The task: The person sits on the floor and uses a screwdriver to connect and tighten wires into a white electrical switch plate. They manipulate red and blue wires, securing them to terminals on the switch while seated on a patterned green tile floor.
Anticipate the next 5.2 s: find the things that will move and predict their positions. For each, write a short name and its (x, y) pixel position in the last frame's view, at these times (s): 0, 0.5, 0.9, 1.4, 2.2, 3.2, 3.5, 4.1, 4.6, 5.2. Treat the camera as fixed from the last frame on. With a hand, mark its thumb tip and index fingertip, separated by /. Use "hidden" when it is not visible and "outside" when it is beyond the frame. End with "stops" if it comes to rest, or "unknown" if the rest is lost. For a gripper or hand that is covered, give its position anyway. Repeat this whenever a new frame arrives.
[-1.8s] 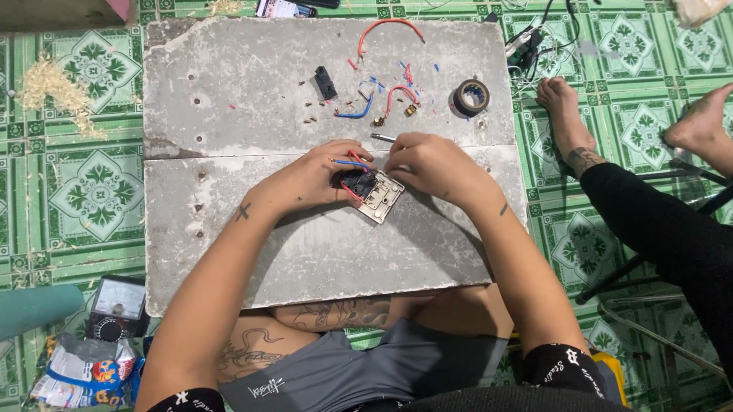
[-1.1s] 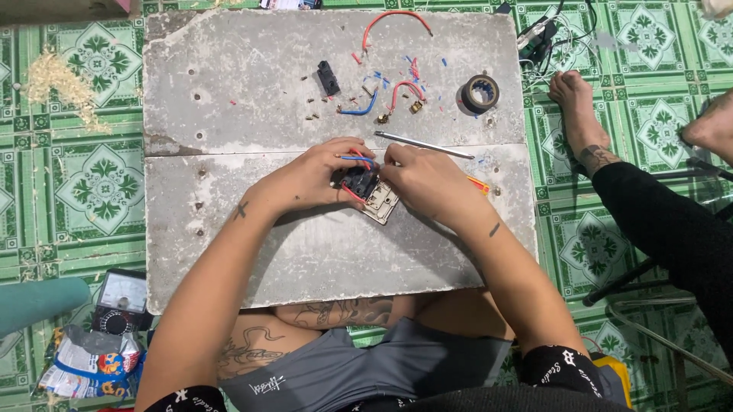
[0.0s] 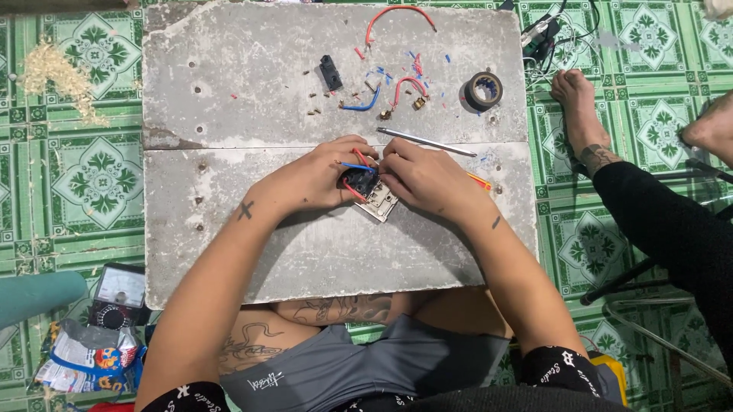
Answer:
metal screwdriver shaft: (426, 142) (426, 142) (426, 140) (427, 142) (444, 116) (394, 164) (394, 166) (389, 178) (388, 180) (396, 172)
left hand: (371, 200)/(378, 170) (373, 202)/(379, 168) (371, 203)/(375, 168) (376, 202)/(380, 166) (376, 200)/(374, 164) (375, 201)/(375, 169) (374, 202)/(377, 169) (369, 215)/(377, 169) (371, 206)/(372, 173) (370, 204)/(378, 169)
right hand: (385, 178)/(390, 173) (382, 172)/(390, 172) (405, 138)/(407, 138) (424, 142)/(419, 136) (450, 119)/(437, 110) (378, 175)/(384, 164) (380, 174)/(383, 165) (372, 189)/(373, 179) (380, 182)/(369, 179) (386, 177)/(376, 167)

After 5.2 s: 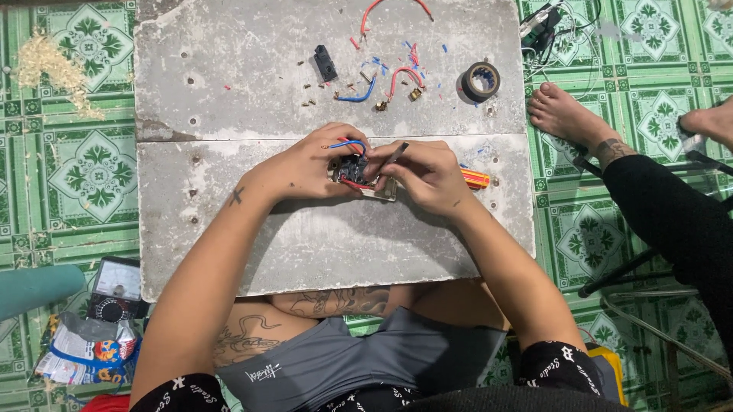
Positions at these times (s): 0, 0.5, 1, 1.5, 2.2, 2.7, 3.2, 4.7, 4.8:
metal screwdriver shaft: (389, 162) (396, 165) (389, 166) (397, 164) (402, 166) (405, 147) (400, 157) stops
right hand: (381, 168)/(370, 158) (373, 178)/(387, 164) (377, 169)/(376, 164) (373, 178)/(378, 157) (381, 176)/(399, 164) (393, 147)/(407, 143) (385, 159)/(396, 152) (381, 164)/(397, 158) (387, 157)/(402, 151)

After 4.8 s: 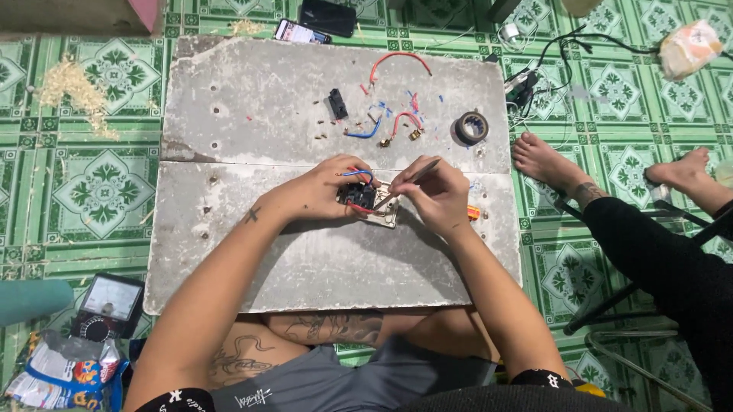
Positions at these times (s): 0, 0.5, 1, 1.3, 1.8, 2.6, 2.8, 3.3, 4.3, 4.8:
white switch plate with red and blue wires: (366, 200) (368, 200) (367, 200) (366, 201) (367, 201) (363, 202) (360, 200) (355, 199) (356, 190) (360, 191)
metal screwdriver shaft: (407, 183) (414, 170) (409, 170) (406, 178) (420, 168) (433, 165) (419, 162) stops
left hand: (370, 216)/(372, 187) (371, 217)/(375, 189) (370, 216)/(374, 189) (370, 215)/(375, 189) (368, 215)/(372, 188) (355, 213)/(365, 182) (348, 202)/(359, 175) (345, 212)/(356, 169) (342, 184)/(357, 150) (367, 179)/(367, 167)
right hand: (391, 184)/(405, 180) (401, 168)/(409, 169) (405, 169)/(402, 156) (382, 178)/(388, 173) (416, 163)/(411, 158) (419, 158)/(401, 136) (413, 165)/(394, 151) (391, 175)/(381, 162) (372, 183)/(377, 183) (375, 178)/(372, 168)

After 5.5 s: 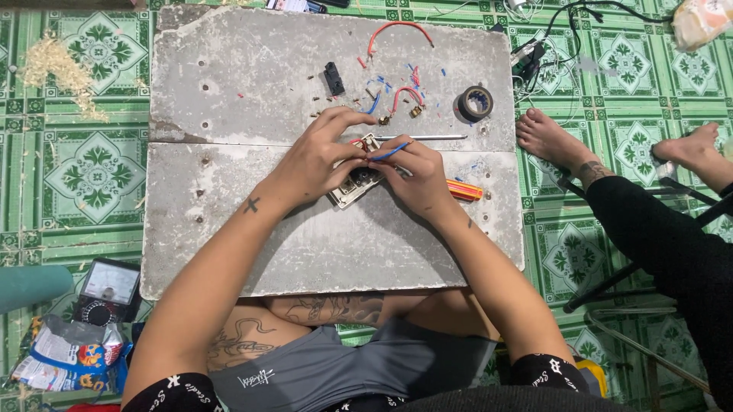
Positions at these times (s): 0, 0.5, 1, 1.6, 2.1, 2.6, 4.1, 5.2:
left hand: (367, 160)/(366, 157) (370, 154)/(370, 150) (368, 151)/(367, 149) (368, 159)/(365, 158) (371, 153)/(365, 153) (371, 156)/(366, 155) (359, 193)/(382, 132) (357, 176)/(375, 138)
right hand: (371, 160)/(368, 155) (375, 156)/(373, 150) (376, 155)/(374, 149) (372, 161)/(370, 159) (376, 156)/(374, 152) (372, 160)/(371, 156) (365, 171)/(364, 171) (370, 171)/(364, 164)

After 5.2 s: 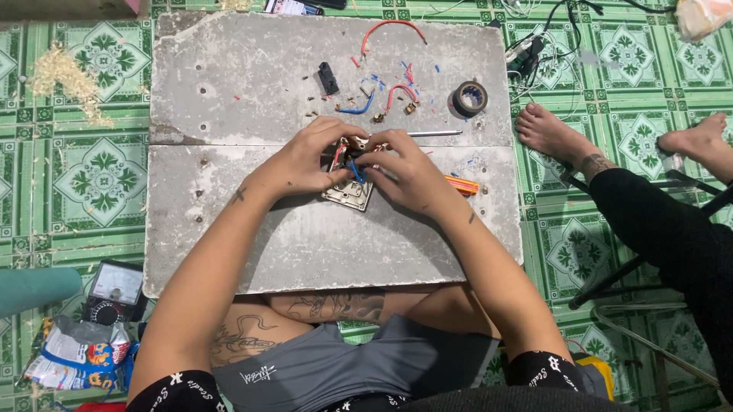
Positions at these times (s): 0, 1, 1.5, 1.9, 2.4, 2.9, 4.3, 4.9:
white switch plate with red and blue wires: (352, 173) (363, 171) stops
metal screwdriver shaft: (417, 134) (415, 134) (419, 137) (413, 139) (412, 152) (410, 156) stops
left hand: (352, 174)/(368, 135) (356, 178)/(354, 150) (360, 180)/(374, 143) (358, 180)/(372, 145) (358, 180)/(367, 150) stops
right hand: (364, 168)/(357, 161) (423, 135)/(421, 132) (426, 139)/(428, 135) (421, 143)/(423, 136) (427, 157)/(428, 148) (424, 161)/(425, 152) (419, 163)/(419, 164) (418, 162)/(422, 162)

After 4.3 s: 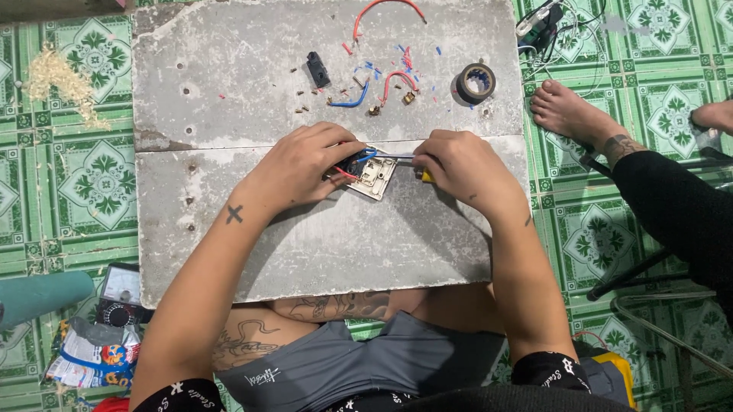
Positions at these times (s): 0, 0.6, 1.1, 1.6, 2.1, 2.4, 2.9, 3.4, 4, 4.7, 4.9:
white switch plate with red and blue wires: (362, 169) (362, 168) (362, 169) (361, 169) (361, 168) (362, 169) (362, 169) (361, 169) (358, 177) (347, 243) (346, 244)
metal screwdriver shaft: (404, 156) (404, 156) (404, 154) (403, 155) (404, 157) (404, 156) (404, 157) (404, 157) (399, 165) (389, 244) (389, 245)
left hand: (354, 179)/(361, 149) (354, 179)/(362, 149) (354, 179)/(362, 147) (354, 179)/(362, 148) (355, 179)/(362, 148) (355, 178)/(363, 149) (354, 178)/(362, 148) (353, 180)/(362, 148) (351, 188)/(357, 155) (332, 255)/(349, 230) (334, 256)/(349, 230)
right hand: (419, 159)/(420, 159) (418, 157)/(423, 157) (418, 156)/(422, 157) (416, 158)/(420, 154) (412, 164)/(412, 152) (412, 158)/(415, 157) (412, 161)/(414, 154) (407, 166)/(407, 152) (407, 168)/(410, 164) (410, 251)/(395, 243) (409, 253)/(391, 243)

